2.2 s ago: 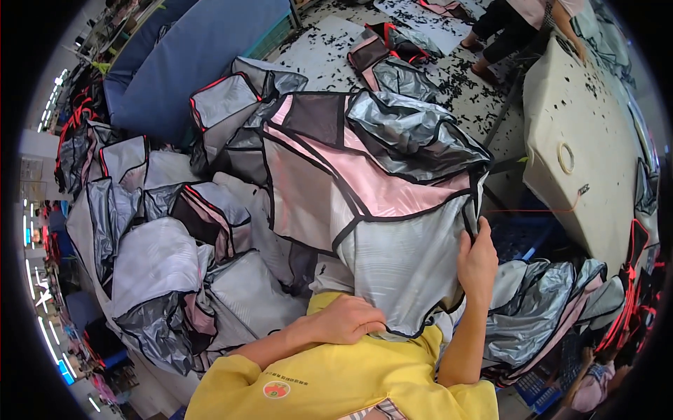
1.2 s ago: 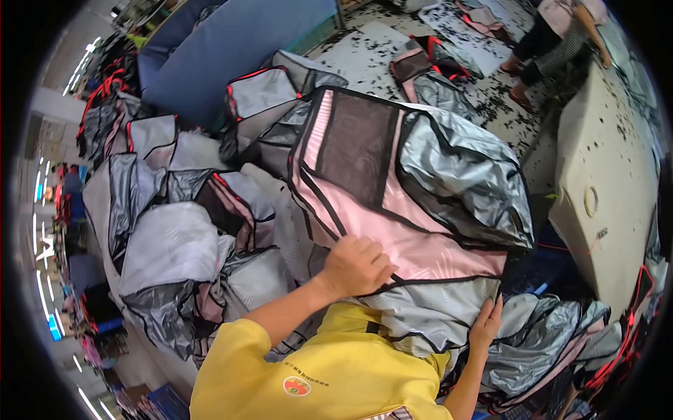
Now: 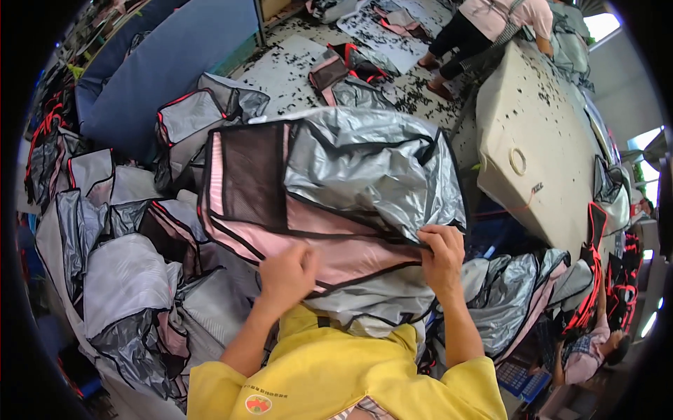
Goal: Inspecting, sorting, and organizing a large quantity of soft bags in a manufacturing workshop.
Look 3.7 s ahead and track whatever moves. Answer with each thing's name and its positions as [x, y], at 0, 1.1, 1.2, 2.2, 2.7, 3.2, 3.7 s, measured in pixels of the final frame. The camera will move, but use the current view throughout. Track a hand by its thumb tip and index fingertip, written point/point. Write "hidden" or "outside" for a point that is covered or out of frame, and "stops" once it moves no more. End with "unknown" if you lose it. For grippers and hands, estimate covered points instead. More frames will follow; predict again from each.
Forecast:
pink and silver soft bag with mesh panel: [334, 210] [338, 205] [336, 206] [321, 217] [332, 215] [331, 198] [338, 175]
left hand: [318, 253]/[311, 254] [310, 268]/[310, 281] [312, 269]/[312, 284] [332, 284]/[328, 276] [343, 292]/[337, 281] [363, 287]/[336, 301] [384, 277]/[378, 273]
right hand: [425, 248]/[422, 234] [413, 289]/[424, 287] [413, 288]/[423, 286] [445, 221]/[444, 214] [454, 231]/[453, 227] [451, 220]/[452, 213] [266, 302]/[269, 237]

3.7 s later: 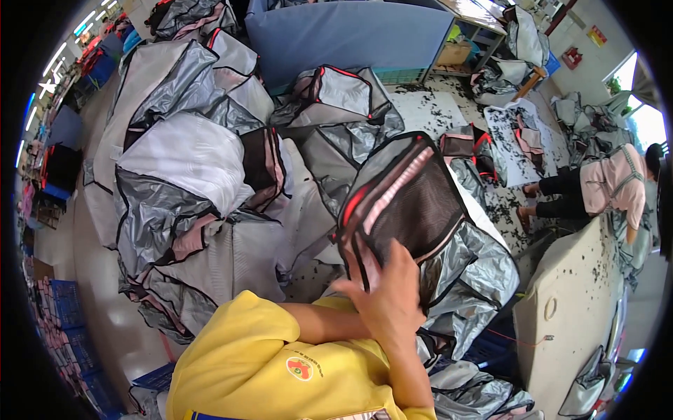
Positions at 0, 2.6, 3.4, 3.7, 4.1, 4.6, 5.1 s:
pink and silver soft bag with mesh panel: [426, 231] [642, 275] [587, 364] stops
pink and silver soft bag with white base and label: outside outside outside outside outside [562, 326] [478, 226]

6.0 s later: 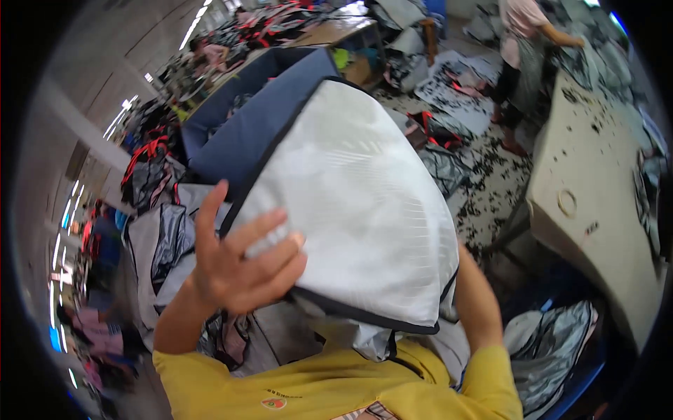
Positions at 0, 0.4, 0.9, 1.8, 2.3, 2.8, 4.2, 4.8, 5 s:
pink and silver soft bag with white base and label: [352, 210] [346, 220] [401, 244] [406, 243] [404, 240] [412, 240] [380, 249] [385, 244] [384, 212]
left hand: [289, 261]/[292, 260] [273, 225]/[242, 203] [347, 215]/[331, 197] [297, 231]/[301, 233] [326, 254]/[321, 252] [323, 250]/[322, 251] [349, 163]/[328, 159] [337, 185]/[323, 189] [332, 254]/[324, 247]
right hand: [413, 203]/[401, 202] [404, 243]/[393, 233] [419, 306]/[418, 310] [422, 313]/[422, 312] [419, 315]/[419, 319] [416, 319]/[416, 323] [434, 289]/[428, 288] [443, 263]/[442, 258] [471, 198]/[470, 194]

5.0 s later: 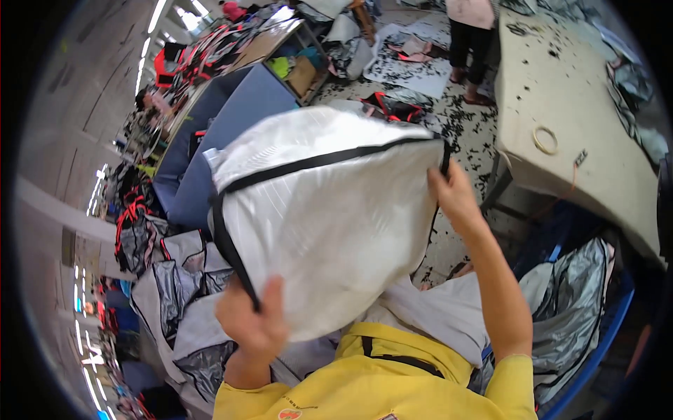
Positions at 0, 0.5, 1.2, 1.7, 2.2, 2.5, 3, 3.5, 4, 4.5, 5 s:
pink and silver soft bag with white base and label: [326, 220] [333, 266] [342, 246] [370, 237] [345, 242] [332, 241] [340, 233] [362, 214] [371, 164] [451, 219] [481, 205]
left hand: [277, 283]/[267, 279] [476, 321]/[477, 305] [330, 308]/[318, 287] [402, 309]/[403, 303] [405, 312]/[402, 301] [347, 319]/[354, 316] [278, 302]/[290, 291] [323, 221]/[325, 232] [326, 177]/[326, 184] [210, 201]/[222, 185] [358, 176]/[357, 171]
right hand: [428, 169]/[427, 165] [416, 206]/[428, 180] [452, 206]/[464, 197] [499, 229]/[517, 213] [308, 307]/[282, 287] [311, 309]/[308, 304] [325, 300]/[322, 287] [389, 246]/[388, 236] [436, 213]/[440, 188] [431, 348]/[434, 320] [462, 302]/[469, 276]

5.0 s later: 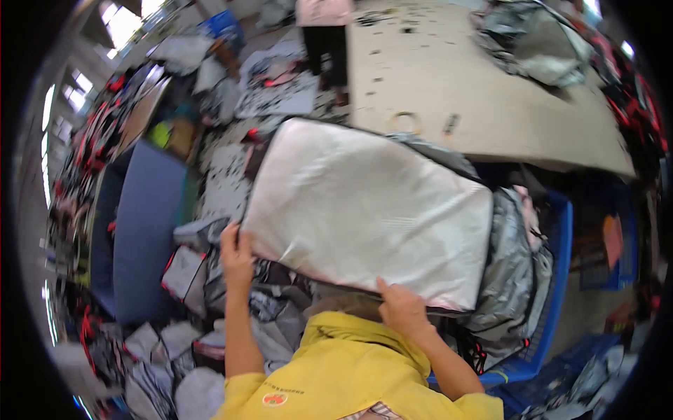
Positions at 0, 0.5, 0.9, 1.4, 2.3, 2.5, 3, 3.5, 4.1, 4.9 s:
pink and silver soft bag with white base and label: [368, 215] [348, 203] [347, 204] [348, 201] [367, 199] [365, 200] [366, 201] [367, 199] [370, 200] [358, 236]
left hand: [248, 231]/[247, 225] [253, 239]/[246, 220] [254, 241]/[251, 230] [305, 250]/[296, 236] [302, 231]/[301, 229] [305, 230]/[304, 227] [301, 227]/[304, 226] [291, 225]/[298, 222] [284, 225]/[293, 223] [292, 304]/[297, 307]
right hand: [387, 302]/[382, 279] [311, 248]/[315, 228] [323, 244]/[316, 238] [324, 240]/[316, 229] [308, 221]/[309, 218] [306, 221]/[311, 220] [313, 214]/[315, 212] [321, 217]/[317, 210] [309, 210]/[316, 213] [392, 185]/[401, 173]

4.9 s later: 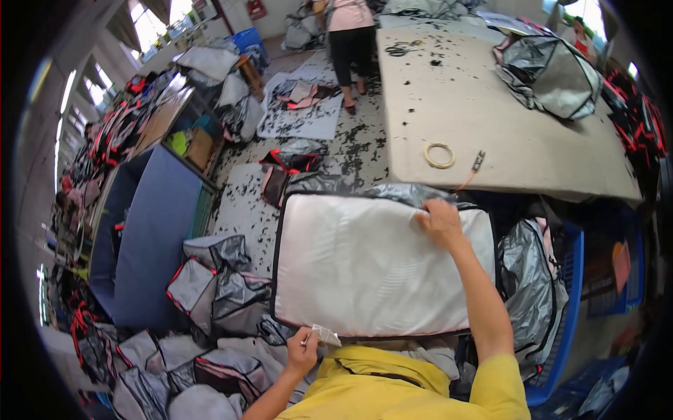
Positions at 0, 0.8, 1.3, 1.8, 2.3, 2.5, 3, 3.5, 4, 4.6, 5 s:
pink and silver soft bag with white base and label: [384, 265] [339, 310] [331, 311] [341, 310] [303, 292] [280, 271] [345, 308] [352, 312] [328, 319] [331, 315] [333, 315]
left hand: [312, 332]/[316, 334] [262, 306]/[251, 297] [299, 321]/[282, 311] [280, 322]/[267, 312] [228, 308]/[208, 303] [212, 321]/[196, 322] [326, 369]/[329, 365] [325, 371]/[330, 362] [314, 360]/[308, 351] [324, 353]/[319, 347] [311, 346]/[316, 342]
right hand: [417, 215]/[426, 204] [365, 305]/[384, 285] [408, 237]/[424, 220] [404, 239]/[409, 248] [395, 238]/[404, 256] [419, 247]/[410, 235] [399, 377]/[396, 374] outside [420, 324]/[404, 314] [400, 329]/[392, 321] [360, 351]/[355, 344]

